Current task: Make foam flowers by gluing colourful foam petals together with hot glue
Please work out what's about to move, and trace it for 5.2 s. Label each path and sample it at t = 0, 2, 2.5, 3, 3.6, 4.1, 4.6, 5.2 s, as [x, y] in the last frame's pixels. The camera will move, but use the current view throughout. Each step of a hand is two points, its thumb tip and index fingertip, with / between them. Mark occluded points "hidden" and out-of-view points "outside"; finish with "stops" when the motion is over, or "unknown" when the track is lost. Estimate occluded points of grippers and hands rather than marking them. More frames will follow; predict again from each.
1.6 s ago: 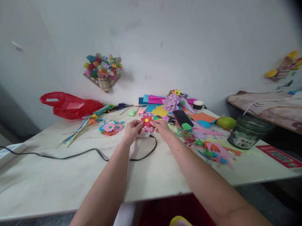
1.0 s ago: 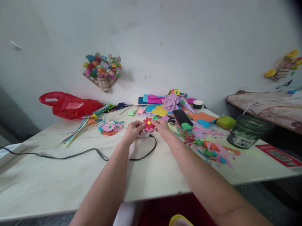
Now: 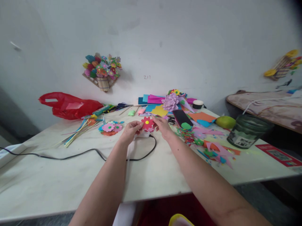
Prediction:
red foam flower with yellow centre: [147, 122] hidden [109, 128] stops
pink foam flower cutout: [150, 130] [150, 130] [150, 130] [147, 129] [149, 124] [146, 124] stops
right hand: [153, 116]/[153, 123] [157, 120]/[157, 123] [154, 128]/[152, 128] [151, 131]/[151, 131] [154, 124]/[152, 124] [151, 123]/[150, 125] [155, 120]/[154, 122] unknown

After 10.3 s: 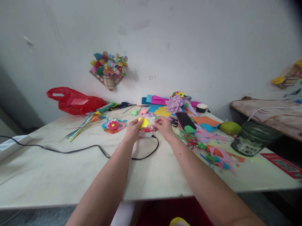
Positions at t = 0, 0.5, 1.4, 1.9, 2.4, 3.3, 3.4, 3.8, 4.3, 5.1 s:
left hand: [145, 119]/[146, 120] [145, 119]/[145, 120] [147, 122]/[147, 123] [146, 121]/[146, 122] [146, 120]/[146, 121] [145, 120]/[145, 121] [145, 120]/[145, 121] [146, 121]/[146, 122] [140, 118]/[139, 119] [140, 118]/[140, 120]
right hand: [152, 123]/[156, 122] [151, 126]/[149, 123] [149, 128]/[149, 127] [150, 127]/[150, 125] [152, 127]/[150, 129] [153, 126]/[150, 124] [152, 127]/[149, 125] [153, 127]/[151, 126] [158, 121]/[157, 119] [156, 121]/[157, 121]

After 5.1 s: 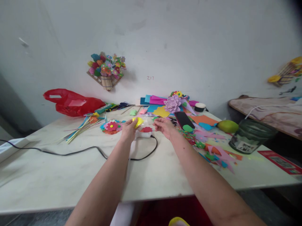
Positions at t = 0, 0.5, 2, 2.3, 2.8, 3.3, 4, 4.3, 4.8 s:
clear bag of yellow foam dots: [141, 122] [143, 122] [157, 125] stops
left hand: [138, 119]/[138, 120] [141, 119]/[141, 120] [145, 121]/[141, 122] stops
right hand: [154, 121]/[155, 122] [154, 121]/[154, 122] [162, 115]/[162, 121] [157, 120]/[157, 120] [160, 116]/[161, 121] [161, 119]/[159, 118] [157, 119]/[158, 125] [157, 120]/[158, 124] [158, 122]/[156, 122]

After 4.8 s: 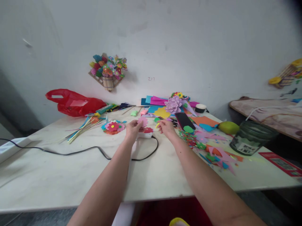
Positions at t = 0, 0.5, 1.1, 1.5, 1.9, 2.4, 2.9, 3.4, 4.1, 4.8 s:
pink foam flower cutout: [143, 122] [143, 122] [143, 122] [143, 122] [143, 122] [143, 122] [143, 122] [143, 122] [143, 122] [149, 126]
left hand: [144, 121]/[142, 124] [144, 121]/[142, 124] [144, 121]/[142, 124] [144, 121]/[142, 124] [144, 121]/[142, 124] [144, 121]/[142, 124] [144, 121]/[142, 124] [144, 121]/[142, 124] [145, 122]/[144, 124] [149, 126]/[148, 127]
right hand: [159, 123]/[156, 123] [155, 123]/[156, 128] [157, 121]/[157, 126] [158, 123]/[156, 122] [156, 122]/[157, 125] [157, 123]/[158, 125] [159, 123]/[156, 123] [156, 122]/[157, 127] [158, 132]/[156, 133] [153, 122]/[153, 127]

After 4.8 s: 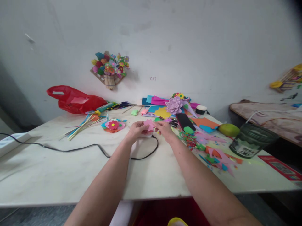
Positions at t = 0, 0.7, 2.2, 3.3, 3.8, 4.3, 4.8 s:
pink foam flower cutout: [150, 126] [145, 118] [136, 113] [140, 119] stops
white hot glue gun: [145, 136] [145, 136] [148, 127] [160, 120] [160, 119] [155, 120] [153, 121]
left hand: [150, 126]/[149, 127] [142, 120]/[143, 122] [136, 118]/[135, 117] [140, 122]/[139, 122] [140, 121]/[138, 117] [139, 121]/[137, 121] [139, 121]/[137, 122]
right hand: [154, 122]/[153, 126] [148, 129]/[148, 129] [151, 129]/[153, 127] [155, 122]/[157, 125] [154, 122]/[157, 126] [152, 124]/[155, 128] [152, 126]/[153, 126]

